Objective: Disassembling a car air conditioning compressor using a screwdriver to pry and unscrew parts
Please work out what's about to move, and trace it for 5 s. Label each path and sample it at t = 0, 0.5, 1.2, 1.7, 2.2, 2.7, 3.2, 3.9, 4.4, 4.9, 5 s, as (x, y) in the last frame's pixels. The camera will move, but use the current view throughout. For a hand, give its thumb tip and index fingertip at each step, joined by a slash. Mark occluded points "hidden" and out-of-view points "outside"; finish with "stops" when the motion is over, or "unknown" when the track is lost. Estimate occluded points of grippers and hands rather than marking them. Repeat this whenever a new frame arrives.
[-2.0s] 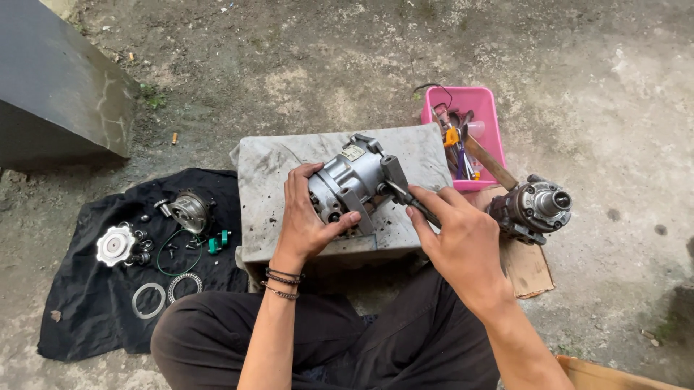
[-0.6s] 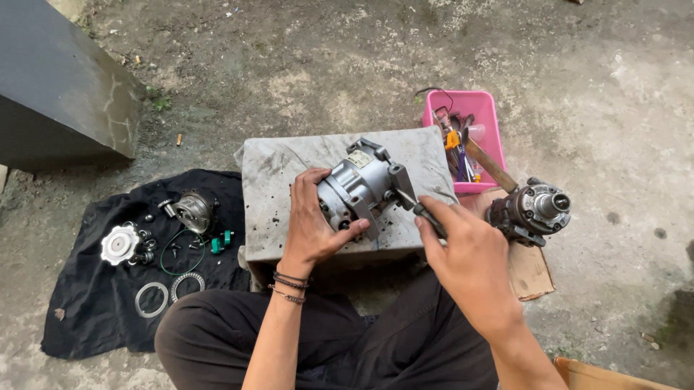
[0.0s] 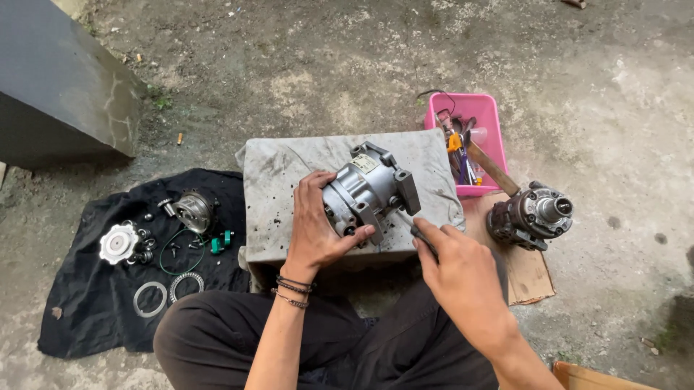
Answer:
black-handled screwdriver: (419, 233) (429, 237) (424, 221) (423, 220) (422, 220) (408, 221) (406, 226) (393, 225) (391, 229) (400, 220) (396, 229)
left hand: (375, 230)/(335, 176) (381, 234)/(338, 179) (381, 239)/(342, 181) (379, 237)/(338, 178) (373, 226)/(334, 173) (371, 224)/(331, 170) (366, 218)/(329, 169) (367, 216)/(327, 163) (366, 212)/(325, 162) stops
right hand: (419, 244)/(418, 222) (431, 247)/(432, 226) (422, 229)/(425, 214) (424, 225)/(430, 212) (425, 228)/(431, 213) (409, 229)/(415, 213) (407, 235)/(401, 212) (393, 235)/(385, 219) (390, 235)/(384, 217) (400, 223)/(396, 207) (393, 232)/(389, 215)

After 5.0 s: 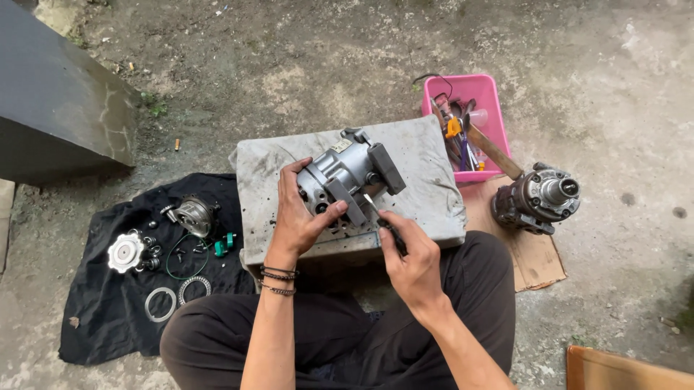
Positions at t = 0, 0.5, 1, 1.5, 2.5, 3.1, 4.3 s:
silver AC compressor housing: (343, 178) (343, 178) (344, 179) (347, 180) (348, 181) (357, 192) (354, 205)
black-handled screwdriver: (384, 223) (380, 218) (377, 221) (383, 225) (385, 221) (416, 224) (385, 241)
left hand: (349, 207)/(310, 160) (347, 205)/(308, 160) (349, 206)/(310, 160) (353, 211)/(313, 162) (354, 211)/(313, 163) (370, 239)/(328, 178) (367, 255)/(331, 196)
right hand: (381, 226)/(375, 210) (379, 223)/(372, 208) (375, 228)/(369, 212) (381, 231)/(376, 216) (382, 224)/(378, 211) (411, 232)/(407, 213) (388, 252)/(376, 234)

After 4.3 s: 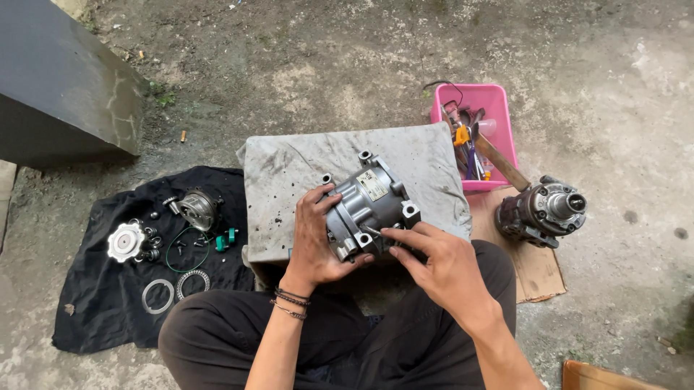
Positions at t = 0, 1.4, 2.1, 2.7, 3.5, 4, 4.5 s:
black-handled screwdriver: (395, 243) (436, 218) (430, 222) (424, 218) (415, 216) (423, 220) (430, 219)
right hand: (396, 254)/(385, 235) (436, 227)/(435, 207) (421, 226)/(416, 211) (423, 224)/(424, 203) (414, 223)/(418, 204) (420, 226)/(419, 212) (428, 226)/(427, 215)

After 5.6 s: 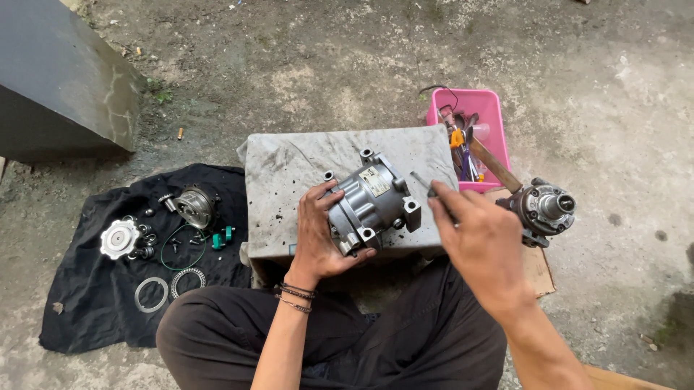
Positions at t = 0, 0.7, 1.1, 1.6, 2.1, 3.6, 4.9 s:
black-handled screwdriver: (435, 195) (424, 214) (424, 204) (426, 215) (420, 216) (405, 224) (401, 231)
right hand: (433, 202)/(431, 187) (419, 218)/(418, 204) (419, 210)/(419, 194) (418, 218)/(419, 201) (412, 220)/(412, 205) (403, 232)/(405, 212) (402, 244)/(404, 221)

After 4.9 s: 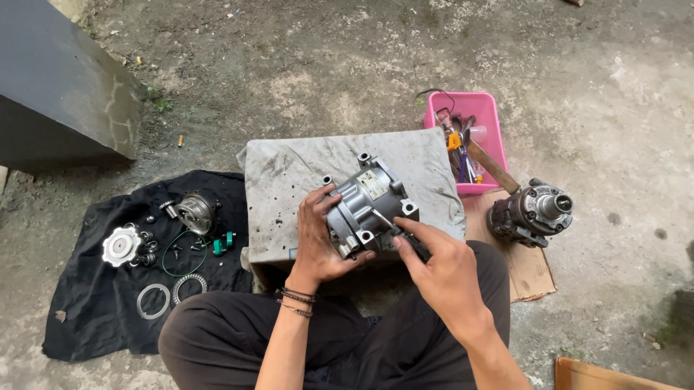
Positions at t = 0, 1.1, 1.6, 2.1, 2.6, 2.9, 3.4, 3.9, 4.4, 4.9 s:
black-handled screwdriver: (398, 232) (430, 259) (427, 287) (428, 279) (433, 270) (434, 282) (429, 286) (433, 254) (444, 233) (443, 249)
left hand: (377, 253)/(341, 195) (367, 218)/(354, 191) stops
right hand: (400, 244)/(402, 222) (434, 270)/(433, 258) (423, 293)/(431, 282) (425, 285)/(434, 277) (443, 267)/(425, 269) (443, 278)/(427, 279) (438, 285)/(420, 286) (433, 268)/(430, 249) (441, 243)/(446, 224) (441, 258)/(445, 241)

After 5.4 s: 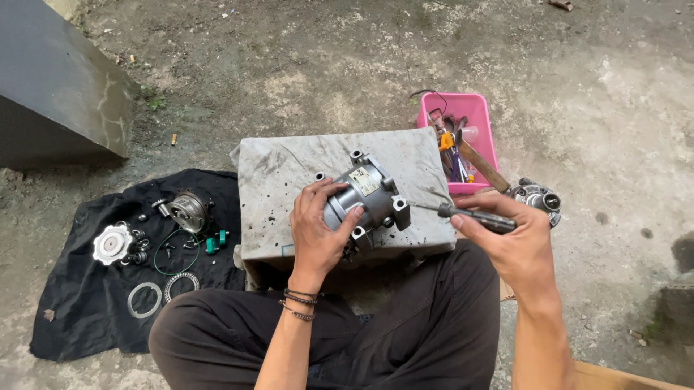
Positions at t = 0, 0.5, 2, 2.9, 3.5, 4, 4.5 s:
black-handled screwdriver: (455, 212) (419, 236) (393, 256) (394, 258) (392, 231) (397, 234) (402, 242)
left hand: (364, 210)/(348, 187) (361, 211)/(347, 188) (360, 211)/(346, 187) (336, 198)/(345, 188) (328, 198)/(337, 182) (325, 202)/(322, 179) (324, 216)/(324, 179)
right hand: (447, 222)/(456, 203) (420, 247)/(421, 230) (391, 264)/(390, 250) (390, 267)/(390, 254) (394, 231)/(389, 225) (396, 238)/(395, 229) (402, 251)/(401, 237)

